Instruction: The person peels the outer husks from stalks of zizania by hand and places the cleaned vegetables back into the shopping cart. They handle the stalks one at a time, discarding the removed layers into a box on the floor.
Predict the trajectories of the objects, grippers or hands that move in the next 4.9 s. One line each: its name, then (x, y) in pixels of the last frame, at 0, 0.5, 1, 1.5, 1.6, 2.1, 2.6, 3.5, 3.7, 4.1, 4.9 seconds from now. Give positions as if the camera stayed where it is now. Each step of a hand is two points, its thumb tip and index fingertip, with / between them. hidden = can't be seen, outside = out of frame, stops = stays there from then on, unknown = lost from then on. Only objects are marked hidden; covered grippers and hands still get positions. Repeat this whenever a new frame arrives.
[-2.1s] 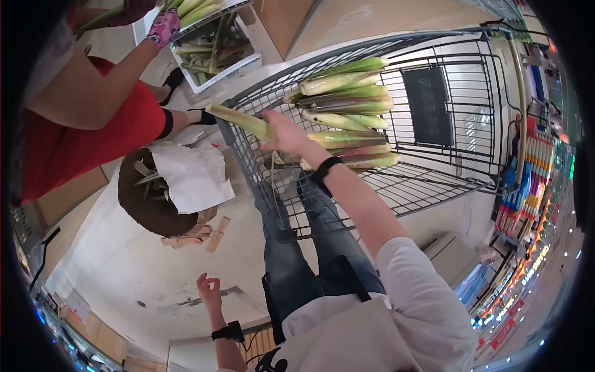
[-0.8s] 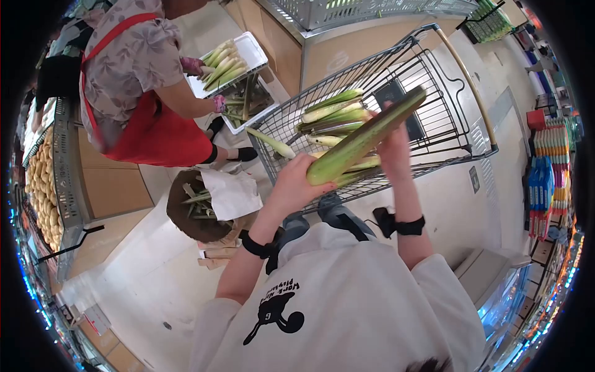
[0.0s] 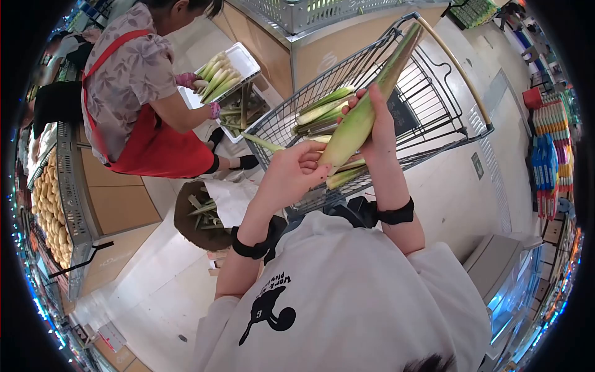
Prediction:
thick green zizania stalk: (365, 112) (354, 112) (344, 107) (307, 109) (302, 112) (304, 142) (349, 146) (342, 159) (342, 139) (331, 113) (346, 116)
left hand: (328, 167)/(326, 148) (329, 171)/(326, 162) (330, 149)/(331, 149) (317, 125)/(305, 93) (318, 125)/(306, 98) (239, 134)/(250, 120) (271, 159)/(264, 151) (314, 167)/(295, 120) (334, 158)/(332, 133) (322, 125)/(318, 107) (334, 114)/(329, 110)
right hand: (374, 86)/(361, 97) (344, 93)/(342, 100) (347, 89)/(335, 89) (312, 156)/(315, 131) (313, 160)/(317, 134) (346, 156)/(351, 132) (370, 142)/(390, 118) (314, 160)/(330, 143) (316, 151)/(328, 128) (315, 133)/(324, 109) (332, 133)/(335, 103)

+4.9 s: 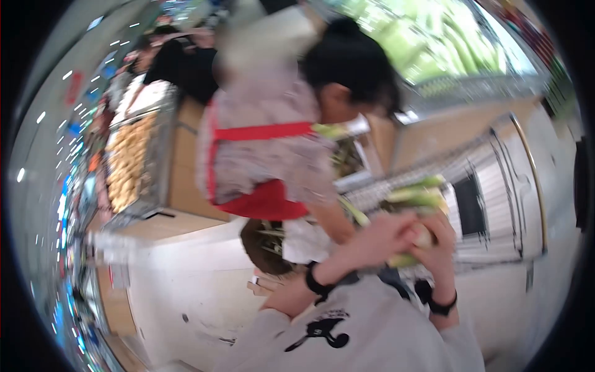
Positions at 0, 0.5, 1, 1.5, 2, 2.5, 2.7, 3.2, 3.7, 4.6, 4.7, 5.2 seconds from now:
thick green zizania stalk: (420, 236) (418, 248) (417, 228) (412, 237) (414, 233) (411, 239) (412, 240) (422, 248) (417, 240) (435, 218) (440, 214) (447, 222)
long pale green husk strip: hidden hidden hidden hidden hidden hidden hidden hidden hidden (401, 230) (397, 229) (381, 250)
left hand: (412, 234)/(411, 226) (409, 248)/(403, 245) (405, 224)/(398, 221) (400, 235)/(395, 230) (409, 222)/(412, 202) (402, 229)/(405, 227) (401, 229)/(405, 224) (423, 245)/(422, 226) (415, 226)/(425, 214) (386, 218)/(396, 225) (375, 218)/(381, 227) (398, 222)/(398, 212)
right hand: (406, 244)/(417, 224) (404, 258)/(425, 239) (402, 234)/(424, 212) (397, 247)/(404, 222) (399, 245)/(401, 224) (401, 250)/(397, 227) (403, 248)/(401, 225) (419, 261)/(409, 232) (415, 252)/(404, 229) (480, 205)/(460, 202) (494, 205)/(476, 201) (500, 222)/(480, 202)

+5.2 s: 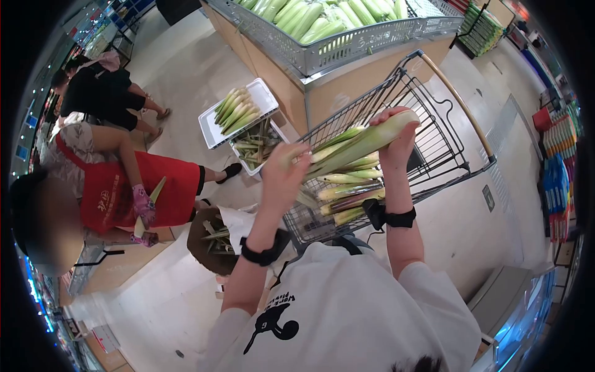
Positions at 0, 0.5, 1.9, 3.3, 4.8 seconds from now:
thick green zizania stalk: (363, 142) (339, 144) (311, 149) (283, 171) (334, 185)
long pale green husk strip: (302, 191) (323, 215) (313, 200) (201, 268) hidden
left hand: (307, 156)/(305, 148) (332, 149)/(324, 146) (319, 157)/(306, 140) (186, 259)/(178, 259) (215, 273)/(213, 274)
right hand: (420, 122)/(392, 114) (349, 131)/(341, 122) (326, 141)/(331, 135) (293, 153)/(287, 145) (322, 191)/(323, 183)

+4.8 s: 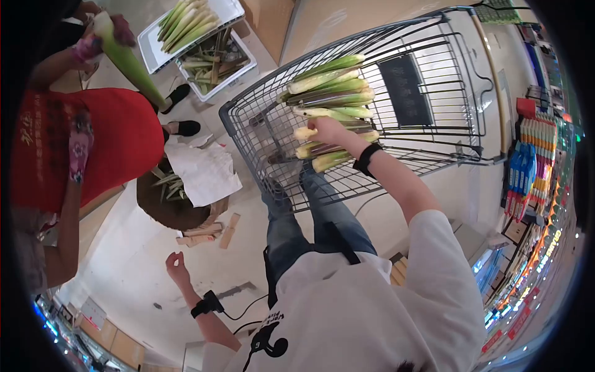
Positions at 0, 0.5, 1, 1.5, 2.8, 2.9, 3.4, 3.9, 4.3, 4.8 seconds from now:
green zizania stalk with brownish tip: (327, 149) (332, 142) (383, 218) (376, 266) (337, 360) (318, 317) (377, 305) (427, 168) (238, 235) (179, 371)
curled yellow-green husk: hidden hidden hidden hidden hidden hidden (228, 299) (137, 298) hidden hidden
left hand: (179, 254)/(176, 255) (221, 237)/(214, 230) (344, 238)/(332, 169) (288, 282)/(224, 247) outside/(290, 350) (180, 261)/(224, 200) (256, 307)/(225, 267) (121, 293)/(113, 295) (169, 301)/(125, 268) outside
right hand: (310, 142)/(311, 129) (325, 145)/(323, 135) (381, 224)/(374, 188) (476, 140)/(454, 146) (317, 249)/(318, 209) (308, 243)/(314, 193) (312, 192)/(359, 139) (437, 142)/(437, 125) (257, 230)/(241, 171) (190, 270)/(170, 227)

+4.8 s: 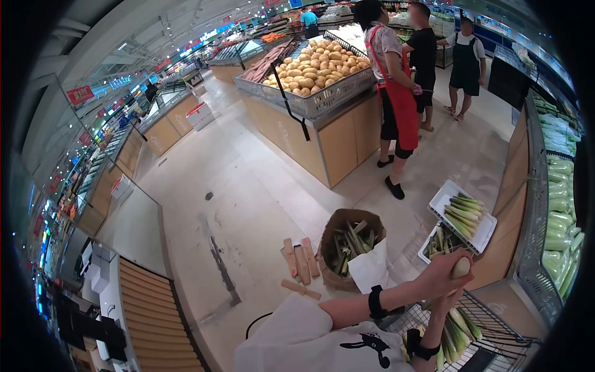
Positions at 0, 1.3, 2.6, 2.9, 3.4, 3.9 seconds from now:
green zizania stalk with brownish tip: (456, 274) (486, 294) (458, 283) (453, 280) (442, 275) (464, 272)
left hand: (467, 279)/(468, 263) (435, 310)/(437, 289) (453, 267)/(467, 255) (445, 266)/(462, 251) (432, 261)/(448, 250) (467, 258)/(473, 242)
right hand: (448, 279)/(458, 268) (508, 304)/(499, 280) (447, 301)/(468, 286) (445, 299)/(465, 282) (434, 292)/(455, 277) (442, 285)/(461, 272)

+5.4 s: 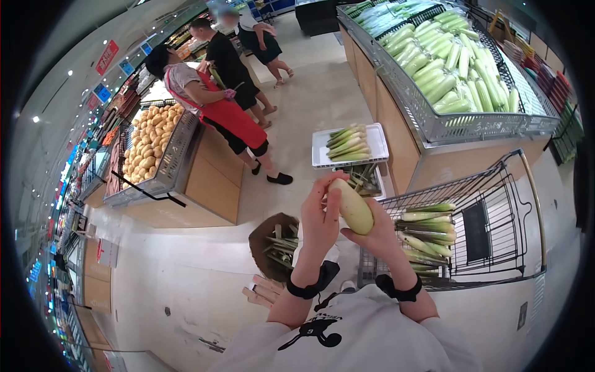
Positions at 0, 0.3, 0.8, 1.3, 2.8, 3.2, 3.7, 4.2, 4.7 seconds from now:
green zizania stalk with brownish tip: (353, 207) (362, 212) (369, 218) (361, 219) (356, 220) (344, 216) (339, 219) (341, 220) (344, 213)
left hand: (333, 187)/(339, 175) (340, 195)/(347, 176) (352, 197)/(353, 186) (356, 192)/(360, 185) (342, 194)/(342, 176) (322, 187)/(332, 180) (315, 193)/(319, 183) (316, 193)/(320, 185) (319, 183)/(335, 182)
right hand: (345, 232)/(359, 204) (346, 238)/(357, 208) (358, 248)/(357, 217) (353, 242)/(354, 219) (356, 236)/(356, 226) (344, 235)/(345, 222) (337, 238)/(339, 221) (338, 241)/(339, 222) (341, 238)/(340, 212)

